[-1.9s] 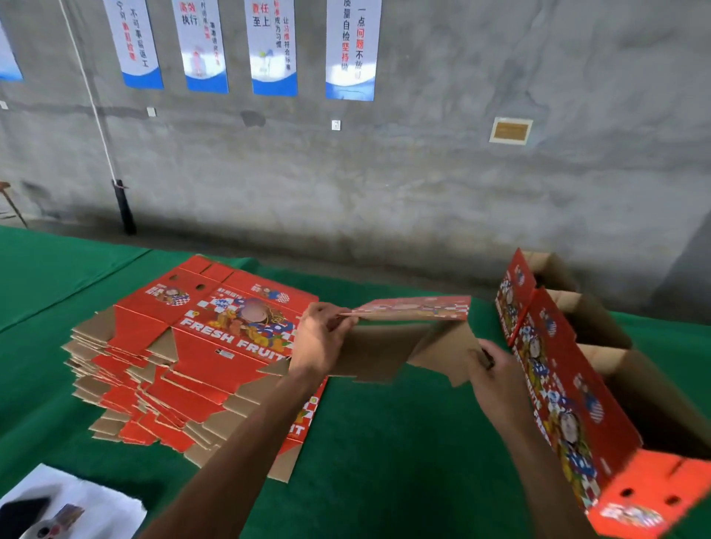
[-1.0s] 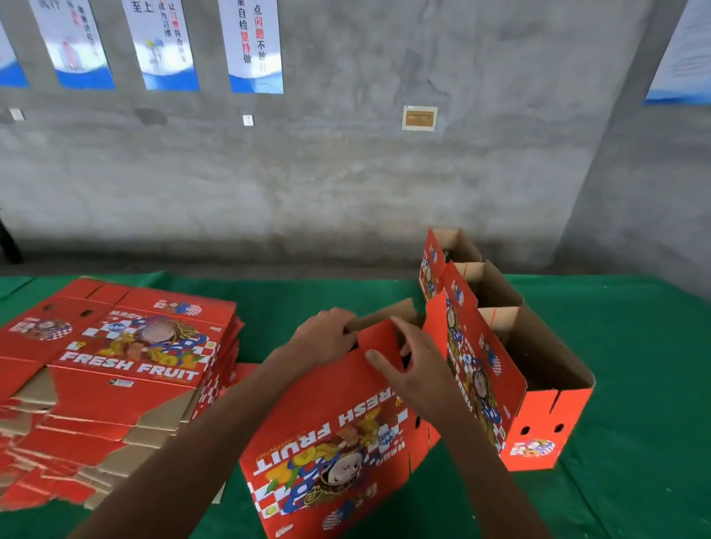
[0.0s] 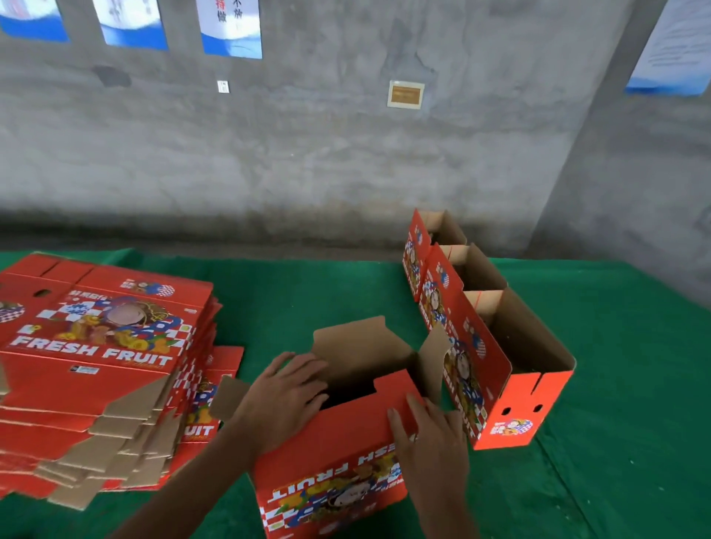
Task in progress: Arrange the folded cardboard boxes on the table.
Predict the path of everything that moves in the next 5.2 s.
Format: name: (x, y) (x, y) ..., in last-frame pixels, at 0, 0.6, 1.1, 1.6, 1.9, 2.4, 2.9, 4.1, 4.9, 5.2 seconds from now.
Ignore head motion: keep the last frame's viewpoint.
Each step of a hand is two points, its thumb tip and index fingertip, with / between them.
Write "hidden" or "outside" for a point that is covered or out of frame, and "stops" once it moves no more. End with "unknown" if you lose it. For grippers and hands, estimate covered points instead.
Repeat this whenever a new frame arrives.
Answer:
red Fresh Fruit cardboard box: (339, 433) (350, 432) (362, 431) (362, 444) (357, 441) (360, 440) (364, 451) (381, 421) (545, 513) outside
left hand: (326, 397)/(324, 392) (355, 405)/(339, 357) (300, 380)/(314, 327) (323, 411)/(330, 393) (317, 384)/(319, 400) (315, 389)/(335, 371) (347, 382)/(319, 367) (334, 385)/(347, 401) (538, 537)/(508, 488) outside
right hand: (391, 409)/(411, 388) (417, 380)/(434, 355) (406, 398)/(409, 379) (397, 398)/(402, 353) (392, 385)/(394, 357) (409, 378)/(393, 371) (393, 371)/(424, 356) (377, 432)/(373, 403) outside outside

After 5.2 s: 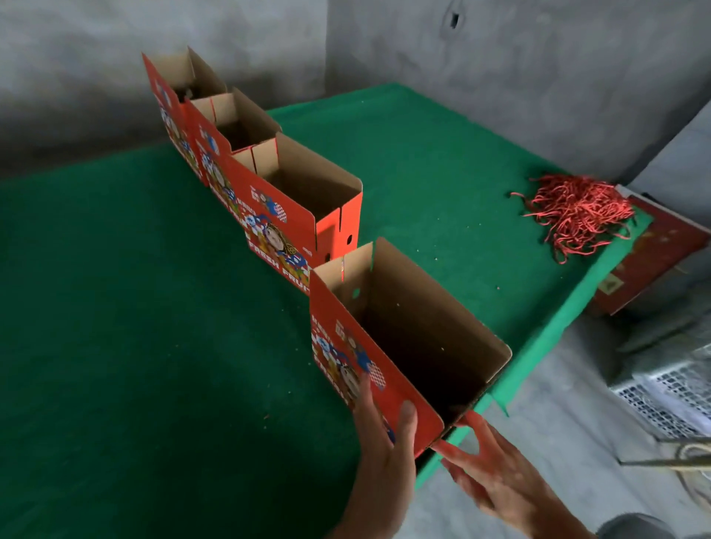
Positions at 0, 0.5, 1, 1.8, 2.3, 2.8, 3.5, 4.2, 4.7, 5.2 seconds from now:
red Fresh Fruit cardboard box: (394, 345) (414, 276) (422, 258) hidden hidden hidden hidden hidden hidden hidden
left hand: (409, 402)/(367, 366) (415, 335)/(383, 312) (392, 317)/(364, 302) outside outside outside outside outside outside outside
right hand: (447, 464)/(428, 437) (439, 385)/(427, 366) (443, 373)/(426, 348) (10, 433)/(16, 390) outside outside (80, 267)/(29, 268) (189, 312)/(177, 312) (201, 326)/(167, 315) (200, 297)/(207, 262)

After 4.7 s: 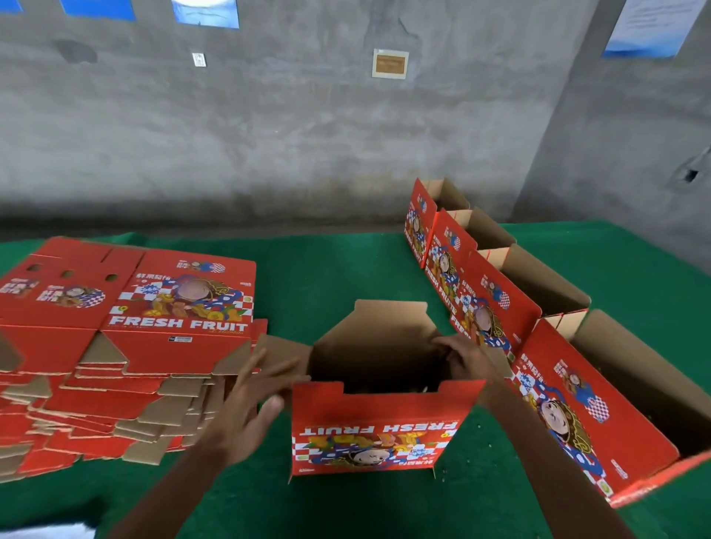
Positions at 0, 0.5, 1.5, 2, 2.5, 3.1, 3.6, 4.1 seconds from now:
red Fresh Fruit cardboard box: (375, 398) (373, 392) (378, 396) (380, 396) (374, 402) (391, 355) (432, 358) (465, 327)
left hand: (279, 386)/(303, 371) (331, 375)/(317, 343) (370, 374)/(350, 340) (353, 350)/(332, 328) (349, 355)/(325, 335) (317, 348)/(337, 342) (324, 360)/(315, 323) (231, 370)/(216, 328)
right hand: (461, 361)/(439, 345) (474, 340)/(483, 319) (401, 366)/(409, 349) (452, 335)/(448, 360) (441, 400)/(446, 428) (438, 326)/(433, 316) (439, 461)/(433, 423) (456, 389)/(466, 361)

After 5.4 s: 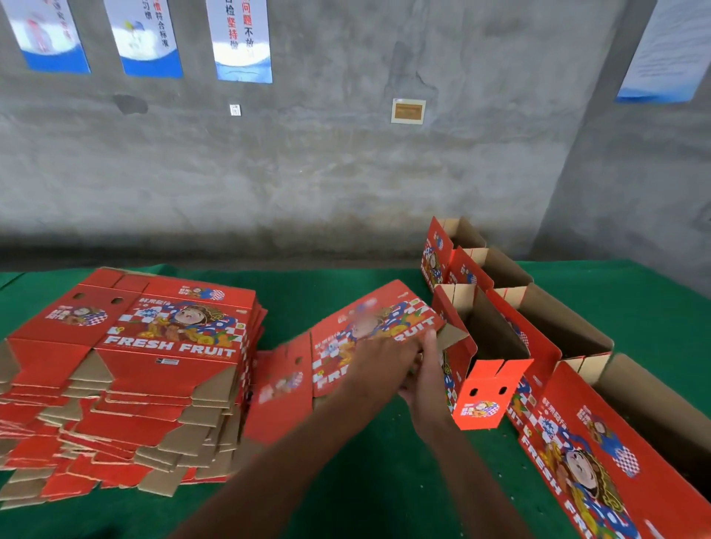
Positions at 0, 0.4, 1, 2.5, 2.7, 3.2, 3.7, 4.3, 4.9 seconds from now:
red Fresh Fruit cardboard box: (344, 356) (368, 387) (346, 429) (368, 423) (370, 420) (369, 416) (368, 417) (372, 426) (368, 434)
left hand: (403, 356)/(409, 340) (382, 314)/(381, 307) (346, 339)/(355, 306) (332, 374)/(337, 351) (337, 378)/(323, 336) (337, 378)/(345, 348) (325, 379)/(331, 330) (358, 393)/(324, 347) (337, 368)/(320, 346)
right hand: (424, 330)/(392, 331) (426, 346)/(434, 365) (426, 374)/(422, 372) (448, 382)/(446, 348) (438, 398)/(429, 355) (408, 379)/(411, 354) (423, 373)/(419, 340) (394, 391)/(418, 358) (444, 393)/(437, 446)

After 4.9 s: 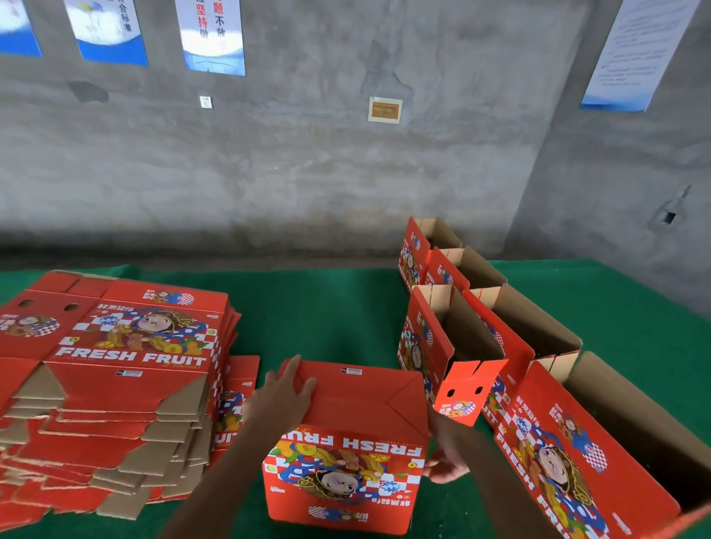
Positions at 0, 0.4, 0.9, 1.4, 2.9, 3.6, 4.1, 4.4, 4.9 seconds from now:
red Fresh Fruit cardboard box: (347, 445) (344, 442) (354, 373) (408, 414) (463, 486) (465, 460) (451, 433) (495, 459) (474, 399)
red Fresh Fruit cardboard box: (106, 337) (106, 337) (106, 337) (106, 337) (154, 365) (176, 363) (216, 369) (247, 374) (294, 389)
left hand: (315, 375)/(297, 352) (313, 382)/(298, 352) (314, 362)/(310, 349) (216, 396)/(184, 366) (240, 445)/(214, 405) (262, 435)/(236, 402) (292, 435)/(283, 403) (316, 446)/(313, 424) (357, 467)/(354, 441)
right hand: (423, 396)/(416, 449) (422, 398)/(407, 446) (360, 401)/(360, 382) (409, 535)/(409, 496) outside outside (449, 515)/(449, 485) outside/(485, 538) (462, 478)/(467, 445)

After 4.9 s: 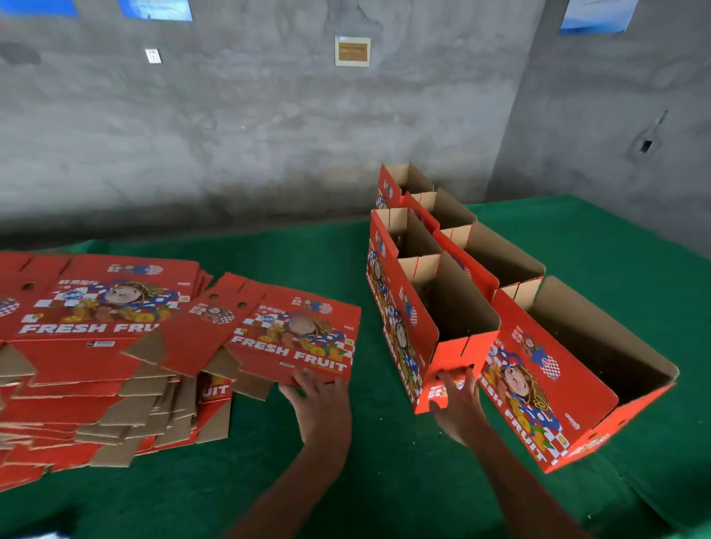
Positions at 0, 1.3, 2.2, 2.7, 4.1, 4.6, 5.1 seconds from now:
red Fresh Fruit cardboard box: (439, 328) (425, 296) stops
red Fresh Fruit cardboard box: (261, 333) (288, 371) (308, 361) (306, 353) (284, 390) (302, 411) (296, 400)
left hand: (332, 400)/(329, 378) (359, 342)/(355, 337) (298, 355)/(295, 295) (292, 340)/(289, 323) (294, 363)/(264, 322) (256, 359)/(257, 362) (224, 351)/(228, 330)
right hand: (433, 401)/(438, 373) (375, 342)/(348, 373) (369, 338)/(363, 344) (370, 317)/(370, 321) (390, 319)/(379, 302) (356, 354)/(360, 354) (400, 339)/(383, 340)

